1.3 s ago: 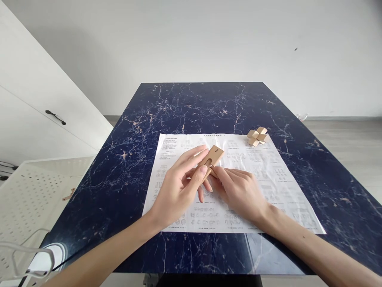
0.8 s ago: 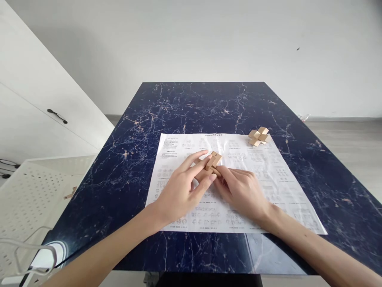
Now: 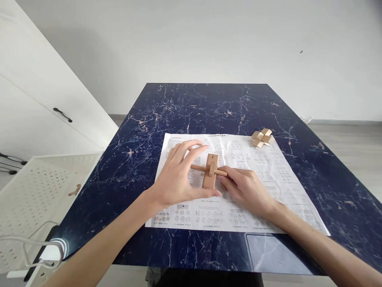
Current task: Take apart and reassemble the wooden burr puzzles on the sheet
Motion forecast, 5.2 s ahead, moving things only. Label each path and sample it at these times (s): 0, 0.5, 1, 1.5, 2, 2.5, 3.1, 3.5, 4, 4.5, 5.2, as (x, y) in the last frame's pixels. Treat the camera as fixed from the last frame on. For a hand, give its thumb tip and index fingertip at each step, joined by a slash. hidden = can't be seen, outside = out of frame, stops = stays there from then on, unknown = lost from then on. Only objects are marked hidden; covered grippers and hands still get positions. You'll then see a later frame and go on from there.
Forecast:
flat wooden slat with closed slot (marked 1): (210, 172) (208, 175) (228, 149) (255, 145) (266, 148) (259, 150) stops
flat notched wooden slat (marked 2): (212, 168) (209, 171) (226, 156) (261, 145) (261, 149) (260, 153) stops
flat notched wooden slat (marked 3): (208, 170) (209, 172) (223, 150) (255, 144) (271, 149) (259, 148) stops
left hand: (221, 195)/(211, 149) (222, 201)/(216, 150) (210, 165)/(203, 148) (208, 163)/(206, 156) (209, 164)/(208, 161) (210, 168)/(211, 169) (211, 170)/(212, 172) (210, 177)/(213, 180) stops
right hand: (220, 176)/(216, 178) (220, 177)/(225, 192) (238, 152)/(232, 164) (246, 147)/(236, 147) (250, 148)/(244, 139) (220, 168)/(217, 164) (215, 187)/(209, 192) (216, 188)/(216, 195) (216, 187)/(216, 195) (215, 186)/(214, 192) (216, 186)/(216, 195)

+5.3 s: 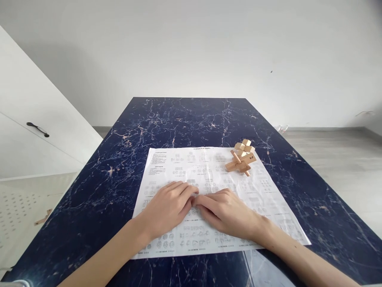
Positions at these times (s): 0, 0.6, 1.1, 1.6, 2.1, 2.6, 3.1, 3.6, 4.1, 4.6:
flat wooden slat with closed slot (marked 1): (241, 163) (241, 163) (241, 163) (241, 163) (232, 170) (222, 177) (210, 194) (207, 201) (192, 192) (198, 198)
flat notched wooden slat (marked 2): (242, 167) (242, 167) (242, 167) (242, 167) (230, 171) (216, 177) (202, 193) (198, 204) (190, 180) (194, 188)
flat notched wooden slat (marked 3): (241, 162) (241, 162) (241, 162) (241, 162) (230, 166) (218, 171) (202, 190) (197, 198) (188, 189) (194, 193)
left hand: (193, 198)/(198, 199) (193, 197)/(197, 199) (192, 197)/(197, 198) (194, 197)/(197, 194) (193, 198)/(197, 195) (195, 197)/(199, 191) (206, 206)/(196, 171) (213, 218)/(200, 175) (198, 210)/(191, 162) (201, 219)/(202, 171)
right hand: (202, 205)/(203, 214) (202, 204)/(201, 212) (202, 205)/(198, 210) (209, 188)/(201, 189) (230, 168)/(226, 151) (226, 164)/(226, 158) (213, 177)/(216, 174) (207, 186)/(213, 184) (207, 181)/(208, 199) (207, 189)/(213, 208)

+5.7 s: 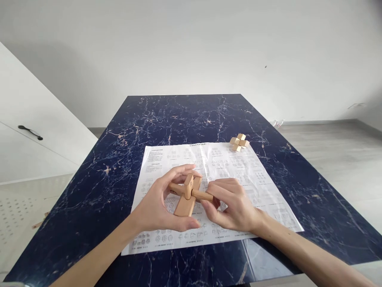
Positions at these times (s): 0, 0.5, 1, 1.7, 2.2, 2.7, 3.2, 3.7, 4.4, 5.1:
flat wooden slat with closed slot (marked 1): (187, 199) (187, 201) (187, 200) (187, 201) (187, 202) (202, 190) (197, 187) (198, 192) (190, 194) (193, 199)
flat notched wooden slat (marked 2): (189, 187) (189, 187) (189, 186) (188, 190) (189, 187) (192, 194) (191, 196) (191, 197) (185, 185) (183, 179)
flat notched wooden slat (marked 3): (192, 192) (192, 193) (192, 192) (189, 194) (190, 192) (188, 192) (183, 190) (183, 193) (191, 190) (192, 185)
left hand: (199, 232)/(197, 168) (201, 235)/(199, 177) (201, 233)/(200, 182) (200, 236)/(197, 173) (197, 232)/(195, 170) (185, 200)/(195, 168) (199, 218)/(191, 169) (200, 224)/(192, 171) (207, 224)/(192, 175) (209, 222)/(192, 177)
right hand: (202, 201)/(216, 211) (202, 201)/(216, 211) (202, 201)/(214, 211) (200, 202)/(213, 212) (203, 202)/(212, 211) (207, 187)/(198, 187) (203, 190)/(198, 190) (204, 193)/(197, 193) (196, 198)/(194, 199) (196, 192)/(197, 191)

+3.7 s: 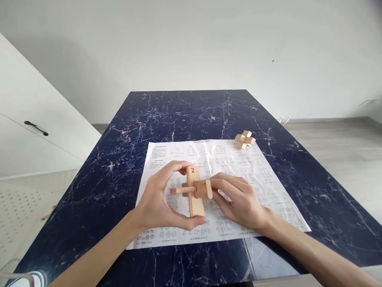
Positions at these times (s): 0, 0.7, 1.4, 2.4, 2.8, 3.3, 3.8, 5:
flat wooden slat with closed slot (marked 1): (203, 189) (193, 192) (196, 196) (190, 192) (194, 191) (194, 193) (192, 196) (164, 157)
flat notched wooden slat (marked 2): (195, 194) (185, 183) (182, 177) (179, 193) (189, 200) (188, 203) (192, 206) (193, 182)
flat notched wooden slat (marked 3): (187, 190) (195, 187) (196, 181) (192, 189) (195, 191) (190, 194) (191, 195) (194, 178)
left hand: (204, 221)/(197, 167) (212, 222)/(197, 171) (215, 220)/(197, 174) (210, 228)/(196, 166) (209, 220)/(201, 170) (210, 225)/(201, 172) (210, 232)/(203, 175) (178, 163)/(158, 140)
right hand: (208, 190)/(202, 190) (200, 195)/(198, 195) (201, 189)/(201, 188) (208, 198)/(201, 184) (207, 189)/(211, 200) (203, 190)/(204, 201) (206, 204)/(210, 211) (202, 186)/(218, 197)

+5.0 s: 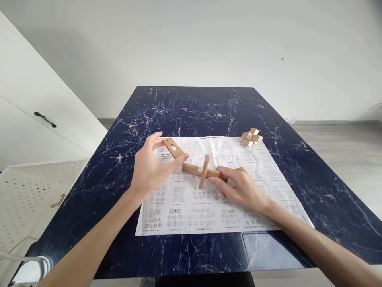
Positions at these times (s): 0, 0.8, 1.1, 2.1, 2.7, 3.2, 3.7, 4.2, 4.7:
flat wooden slat with closed slot (marked 1): (173, 148) (160, 153) stops
flat notched wooden slat (marked 2): (204, 171) (204, 178) (200, 181) (157, 156) (153, 159) stops
flat notched wooden slat (marked 3): (201, 171) (203, 176) (200, 178) (208, 159) (184, 145) (163, 142) (159, 143) (164, 145) (164, 145)
pale wooden block burr puzzle: (251, 137) (251, 137) (251, 137) (251, 137) (251, 137) (251, 137) (251, 139) (246, 141) (204, 170)
left hand: (186, 156)/(167, 133) (211, 215)/(210, 151) (209, 204)/(208, 160) (175, 162)/(152, 151) (203, 179)/(200, 152) (189, 161)/(185, 145) (181, 161)/(180, 154) (188, 167)/(190, 161) (211, 188)/(202, 156)
right hand: (208, 178)/(224, 190) (210, 180)/(220, 196) (212, 181)/(222, 197) (215, 163)/(211, 176) (213, 170)/(209, 170) (212, 171)/(210, 175) (245, 147)/(247, 135) (249, 142)/(244, 139) (215, 172)/(211, 169)

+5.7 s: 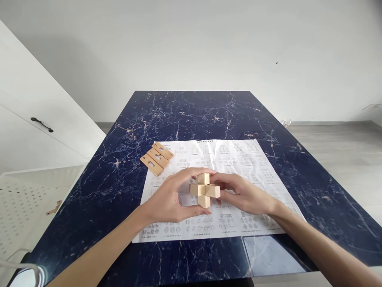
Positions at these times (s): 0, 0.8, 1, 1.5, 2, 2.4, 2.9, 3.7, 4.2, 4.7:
pale wooden block burr puzzle: (204, 190) (198, 178) (202, 185) (204, 191) (202, 192) (202, 190) stops
left hand: (212, 214)/(215, 174) (211, 198)/(205, 164) (213, 207)/(207, 166) (214, 220)/(212, 174) (212, 218)/(207, 181) (216, 217)/(204, 178) (219, 215)/(203, 177) (221, 217)/(204, 181) (222, 214)/(201, 181) (221, 217)/(200, 183)
right hand: (211, 194)/(204, 194) (207, 194)/(205, 179) (207, 190)/(205, 189) (209, 203)/(208, 207) (205, 203)/(207, 208) (206, 196)/(207, 197) (211, 193)/(206, 193) (209, 195)/(208, 198) stops

